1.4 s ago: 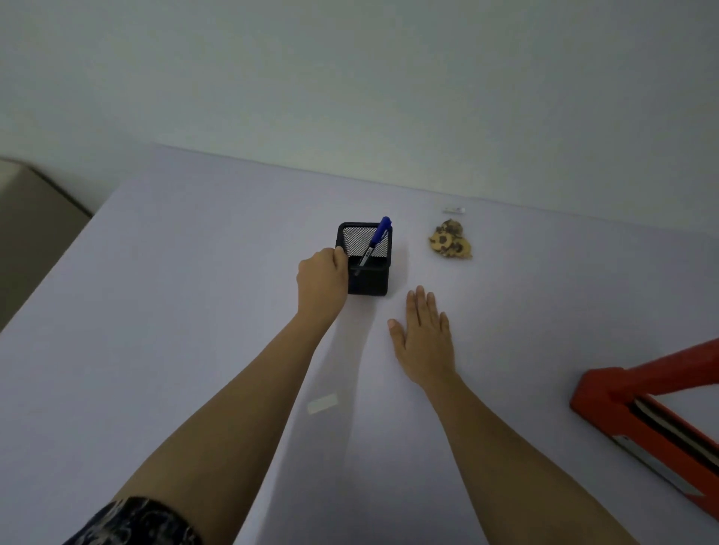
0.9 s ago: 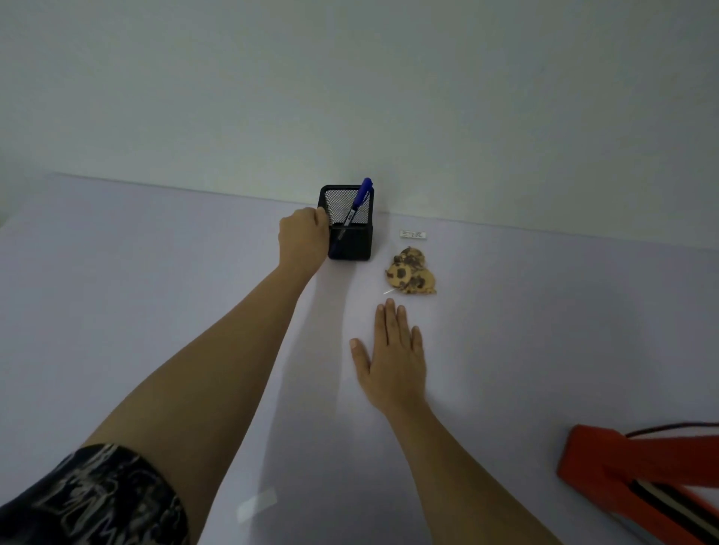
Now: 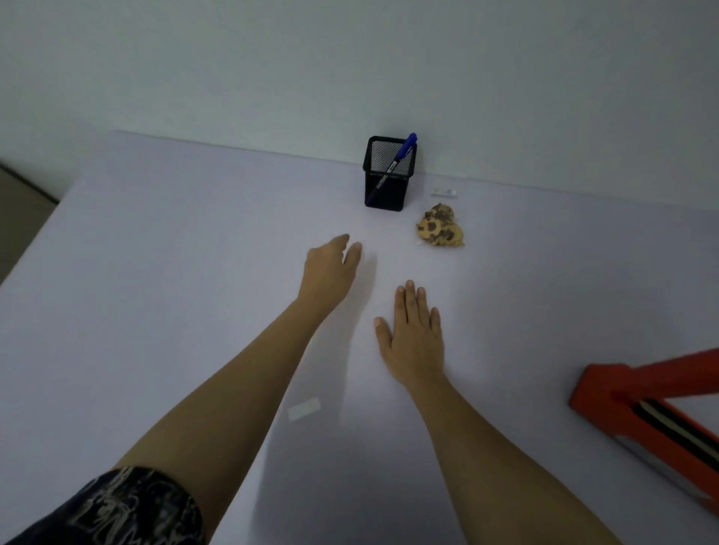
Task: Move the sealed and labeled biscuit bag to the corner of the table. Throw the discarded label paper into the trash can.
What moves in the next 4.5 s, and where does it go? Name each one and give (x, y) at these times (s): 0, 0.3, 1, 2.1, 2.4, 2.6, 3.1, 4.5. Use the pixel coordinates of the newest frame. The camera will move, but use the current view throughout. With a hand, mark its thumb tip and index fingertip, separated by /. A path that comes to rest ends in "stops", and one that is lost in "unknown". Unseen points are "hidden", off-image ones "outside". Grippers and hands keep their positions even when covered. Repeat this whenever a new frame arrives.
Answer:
small white label paper strip: (303, 409) (303, 409) (303, 420) outside outside outside outside hidden
left hand: (354, 243)/(343, 248) (295, 398)/(292, 374) (299, 426)/(290, 429) outside outside outside outside outside
right hand: (382, 315)/(405, 286) (354, 420)/(376, 393) (329, 465)/(355, 424) outside outside outside/(144, 531) (185, 532)/(183, 505) outside

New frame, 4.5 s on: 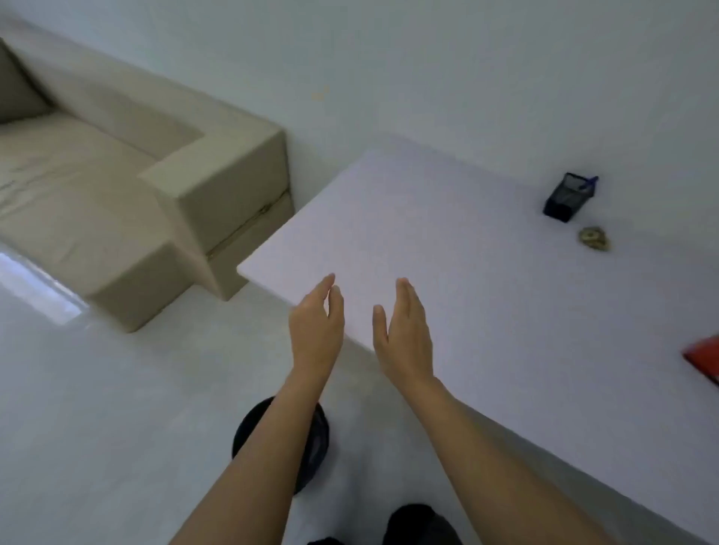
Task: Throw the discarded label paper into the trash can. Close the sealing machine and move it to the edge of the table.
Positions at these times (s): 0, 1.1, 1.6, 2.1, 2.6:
red heat sealing machine: (704, 357) (704, 357) outside outside outside
left hand: (346, 285)/(342, 270) outside outside outside outside
right hand: (391, 303)/(415, 276) outside outside outside outside

